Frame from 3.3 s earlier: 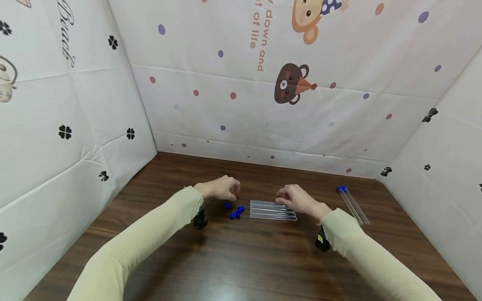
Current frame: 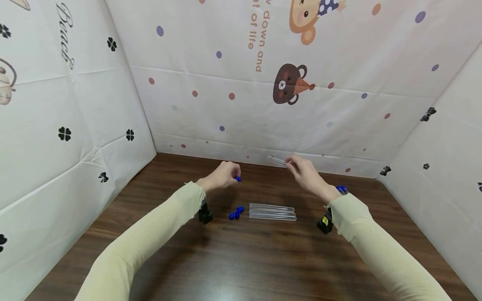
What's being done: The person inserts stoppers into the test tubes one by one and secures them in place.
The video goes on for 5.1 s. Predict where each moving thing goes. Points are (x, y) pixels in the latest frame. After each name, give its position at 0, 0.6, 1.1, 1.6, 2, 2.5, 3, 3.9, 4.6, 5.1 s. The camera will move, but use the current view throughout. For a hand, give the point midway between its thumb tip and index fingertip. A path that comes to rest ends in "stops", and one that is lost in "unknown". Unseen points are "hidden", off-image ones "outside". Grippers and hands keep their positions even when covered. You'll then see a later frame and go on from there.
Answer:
clear test tube: (288, 163) (281, 170) (278, 171) (276, 171) (276, 172) (277, 175) (276, 177) (287, 171) (320, 175) (337, 184)
blue stopper: (238, 179) (246, 170) (250, 167) (254, 168) (254, 169) (257, 171) (256, 174) (271, 161) (311, 162) (328, 171)
left hand: (239, 181) (247, 172) (252, 169) (254, 169) (255, 171) (257, 174) (256, 177) (248, 174) (243, 179) (241, 182)
right hand: (288, 164) (281, 170) (278, 173) (276, 173) (275, 173) (272, 176) (271, 178) (286, 172) (322, 177) (339, 187)

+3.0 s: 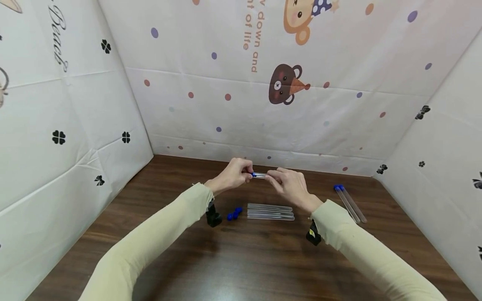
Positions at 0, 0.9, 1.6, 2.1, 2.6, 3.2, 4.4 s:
clear test tube: (273, 177) (284, 171) (316, 174) (333, 184) (339, 190) (338, 195) hidden
blue stopper: (253, 175) (268, 161) (307, 162) (325, 170) (330, 178) (331, 184) hidden
left hand: (253, 177) (245, 174) (240, 180) (238, 183) stops
right hand: (268, 178) (283, 172) (318, 176) (335, 186) (342, 193) (345, 198) (333, 188)

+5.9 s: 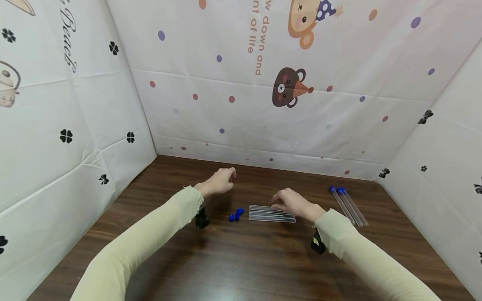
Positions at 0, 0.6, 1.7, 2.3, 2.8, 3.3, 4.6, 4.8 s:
clear test tube: (270, 209) (270, 208) (279, 179) (287, 167) (286, 166) (280, 171) (274, 177) (274, 177)
blue stopper: (240, 211) (240, 211) (240, 212) (242, 207) (243, 180) (245, 176) (251, 175) (251, 175)
left hand: (235, 182) (236, 187) (243, 212) (243, 207) (246, 183) (248, 178) (254, 178) (254, 178)
right hand: (273, 209) (269, 210) (280, 181) (288, 168) (288, 166) (281, 171) (274, 178) (273, 179)

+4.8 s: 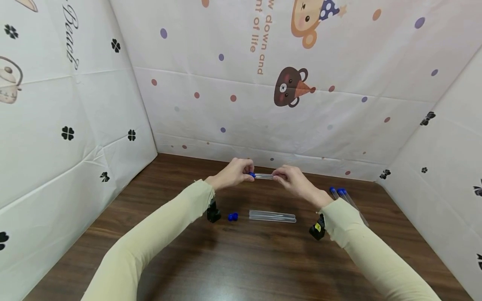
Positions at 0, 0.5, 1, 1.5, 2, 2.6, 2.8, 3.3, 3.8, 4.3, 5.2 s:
clear test tube: (275, 176) (274, 178) (274, 180) (273, 180) (274, 180) (274, 181) (273, 182) (273, 182) (278, 178) (307, 166) (331, 183)
blue stopper: (252, 175) (252, 176) (254, 177) (253, 177) (255, 176) (255, 178) (255, 178) (257, 178) (261, 171) (295, 154) (322, 169)
left hand: (255, 177) (254, 178) (255, 180) (254, 180) (256, 179) (254, 180) (254, 181) (256, 182) (256, 178) (251, 187) (247, 184)
right hand: (274, 178) (273, 179) (271, 180) (268, 180) (269, 180) (269, 182) (269, 183) (268, 182) (276, 179) (307, 167) (331, 182)

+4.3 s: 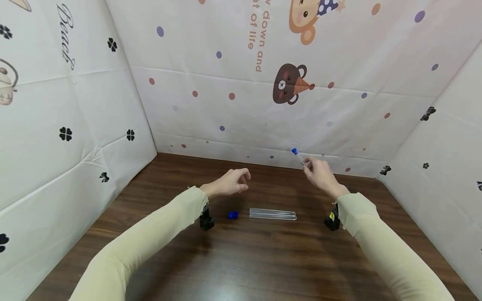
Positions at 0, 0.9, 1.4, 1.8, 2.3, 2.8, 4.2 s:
clear test tube: (307, 164) (330, 180) (333, 189) (333, 192) (333, 194) (333, 196) (334, 198)
blue stopper: (294, 151) (322, 166) (327, 176) (327, 180) (328, 183) stops
left hand: (251, 185) (247, 183) (245, 181) (246, 182) (246, 182) (246, 182) (241, 182)
right hand: (306, 165) (331, 180) (337, 191) (337, 195) (337, 197) (336, 197) (287, 199)

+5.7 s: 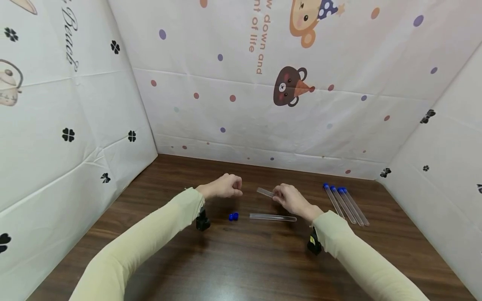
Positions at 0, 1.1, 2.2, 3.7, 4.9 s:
clear test tube: (275, 196) (288, 165) (278, 168) (274, 174) (274, 177)
blue stopper: (236, 217) (236, 214) (245, 168) (253, 170) (256, 173)
left hand: (242, 195) (241, 214) (247, 171) (254, 172) (256, 176)
right hand: (275, 199) (288, 166) (278, 170) (270, 174) (268, 177)

